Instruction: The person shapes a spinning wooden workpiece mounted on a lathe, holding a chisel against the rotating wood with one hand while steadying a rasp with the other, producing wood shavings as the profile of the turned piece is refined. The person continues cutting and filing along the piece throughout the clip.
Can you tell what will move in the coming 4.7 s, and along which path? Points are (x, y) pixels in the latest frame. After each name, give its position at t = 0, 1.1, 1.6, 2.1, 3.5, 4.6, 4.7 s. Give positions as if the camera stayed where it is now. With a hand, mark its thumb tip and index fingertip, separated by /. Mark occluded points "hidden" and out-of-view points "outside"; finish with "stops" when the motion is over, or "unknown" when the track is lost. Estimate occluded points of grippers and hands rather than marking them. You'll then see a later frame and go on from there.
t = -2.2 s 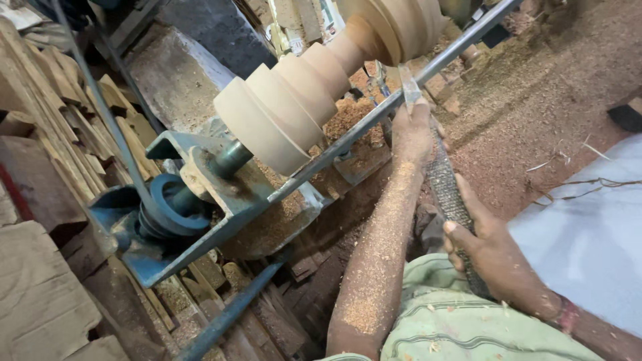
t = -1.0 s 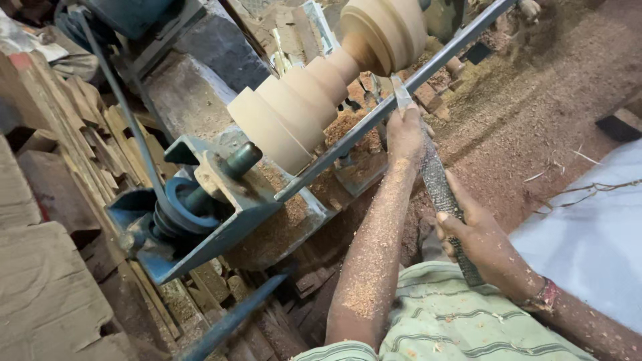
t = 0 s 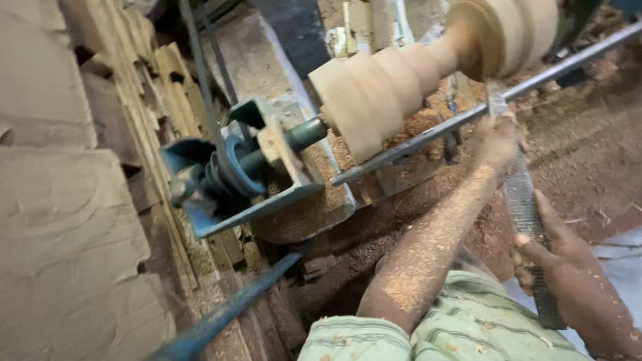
long metal rasp with chisel tip: (520, 199) (505, 201) (528, 184) (520, 190) (504, 200) (499, 201) (497, 197)
left hand: (509, 108)/(516, 118) (506, 112)/(513, 124) (518, 104)/(525, 130) (512, 114)/(512, 121) (499, 115)/(501, 124) stops
right hand: (514, 242)/(537, 200) (500, 245)/(520, 198) (521, 232)/(531, 190) (513, 237)/(528, 193) (500, 236)/(522, 196) (494, 242)/(516, 197) (493, 241)/(513, 194)

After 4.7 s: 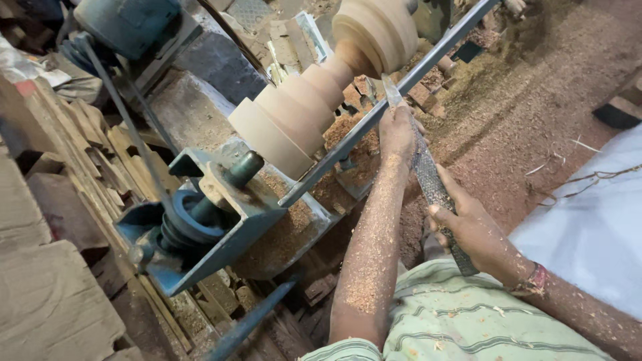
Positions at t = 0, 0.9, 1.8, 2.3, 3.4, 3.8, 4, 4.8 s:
long metal rasp with chisel tip: (426, 172) (443, 164) (437, 164) (425, 172) (439, 166) (420, 181) (411, 177) (413, 176)
left hand: (403, 104)/(410, 111) (410, 100)/(418, 109) (420, 97)/(425, 103) (402, 101)/(410, 109) (401, 95)/(412, 99) (399, 113)/(410, 121) (397, 107)/(407, 116) (397, 106)/(408, 115)
right hand: (429, 212)/(435, 165) (449, 203)/(451, 159) (437, 213)/(441, 164) (426, 209)/(437, 164) (445, 198)/(451, 156) (419, 217)/(430, 176) (408, 213)/(419, 170) (407, 208)/(424, 168)

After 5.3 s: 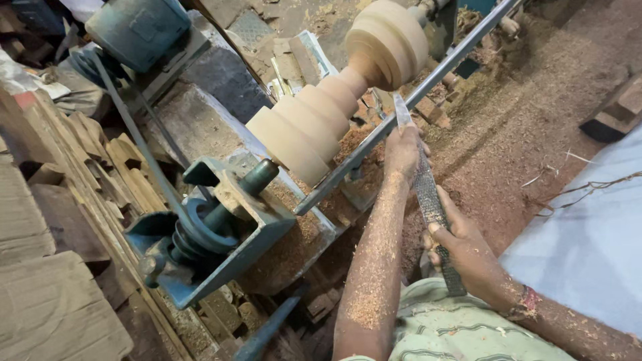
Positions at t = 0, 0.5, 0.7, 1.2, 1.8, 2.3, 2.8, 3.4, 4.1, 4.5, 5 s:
long metal rasp with chisel tip: (426, 193) (411, 188) (412, 188) (417, 186) (418, 186) (420, 186) (420, 185) (459, 182) (449, 179) (429, 181) (429, 183)
left hand: (412, 127)/(418, 133) (409, 120)/(415, 128) (408, 121)/(415, 125) (409, 121)/(415, 125) (407, 120)/(418, 125) (405, 120)/(418, 127) (407, 117)/(417, 124) (432, 126)/(439, 136) (420, 126)/(428, 130) (408, 121)/(420, 129) (410, 118)/(419, 126)
right hand: (427, 227)/(432, 188) (407, 226)/(419, 184) (407, 225)/(419, 183) (416, 226)/(427, 186) (419, 223)/(430, 184) (420, 222)/(431, 183) (421, 219)/(432, 181) (471, 227)/(469, 183) (463, 218)/(461, 179) (432, 221)/(438, 183) (429, 214)/(441, 180)

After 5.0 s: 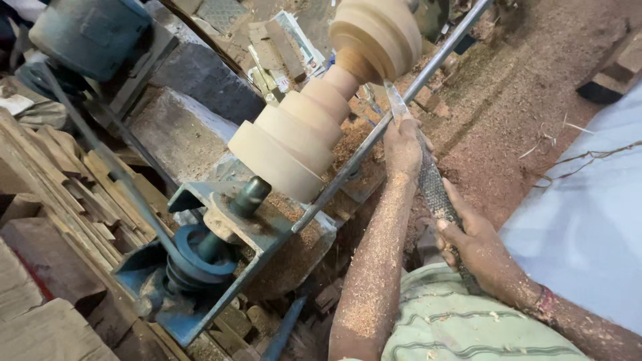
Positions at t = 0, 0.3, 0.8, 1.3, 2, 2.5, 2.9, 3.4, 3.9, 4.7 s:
long metal rasp with chisel tip: (432, 186) (430, 187) (419, 187) (421, 188) (432, 187) (438, 183) (449, 176) (433, 184) (434, 183) (458, 203)
left hand: (407, 115)/(418, 122) (408, 119)/(416, 125) (405, 121)/(414, 126) (401, 112)/(415, 124) (411, 121)/(419, 126) (409, 113)/(417, 120) (410, 109)/(420, 117) (409, 121)/(419, 126) (406, 117)/(413, 123) (433, 155)/(445, 165)
right hand: (436, 222)/(445, 181) (434, 228)/(439, 182) (421, 230)/(429, 185) (420, 225)/(430, 183) (438, 226)/(446, 185) (443, 221)/(448, 178) (459, 208)/(463, 164) (440, 226)/(444, 182) (436, 220)/(443, 178) (475, 253)/(477, 203)

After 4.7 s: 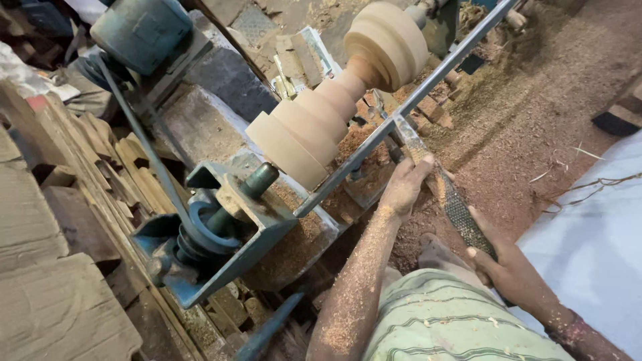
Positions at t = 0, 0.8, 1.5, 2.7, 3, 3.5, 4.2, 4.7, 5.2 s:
long metal rasp with chisel tip: (451, 205) (430, 181) (439, 184) (438, 180) (437, 177) (447, 177) (456, 213) (463, 194) (435, 179)
left hand: (430, 157)/(442, 169) (412, 125)/(419, 131) (415, 130)/(423, 136) (413, 124)/(424, 131) (413, 120)/(419, 125) (415, 116)/(420, 121) (395, 184)/(427, 196) (430, 142)/(434, 147) (412, 117)/(417, 122)
right hand: (464, 253)/(471, 207) (432, 216)/(440, 177) (448, 224)/(451, 182) (446, 226)/(452, 181) (443, 221)/(453, 176) (452, 214)/(459, 170) (514, 254)/(502, 225) (488, 247)/(488, 199) (443, 228)/(451, 180)

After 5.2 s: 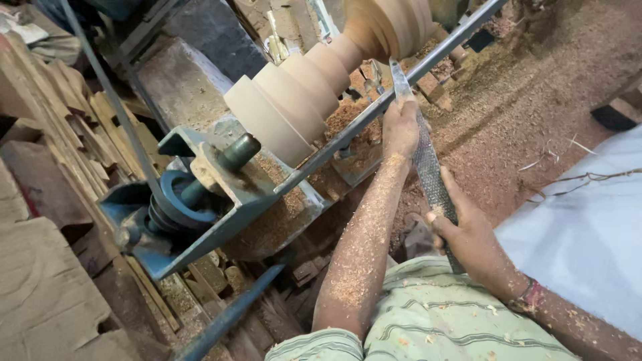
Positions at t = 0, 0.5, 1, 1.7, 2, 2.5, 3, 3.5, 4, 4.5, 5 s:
long metal rasp with chisel tip: (427, 165) (411, 171) (411, 170) (429, 169) (423, 166) (431, 165) (429, 168) (413, 168) (410, 168) (414, 168) (423, 167)
right hand: (430, 218)/(444, 169) (403, 222)/(427, 178) (404, 221)/(428, 178) (428, 213)/(444, 167) (423, 216)/(441, 170) (426, 209)/(445, 163) (429, 215)/(446, 168) (406, 217)/(426, 171) (402, 218)/(425, 175) (406, 214)/(427, 170) (423, 216)/(437, 170)

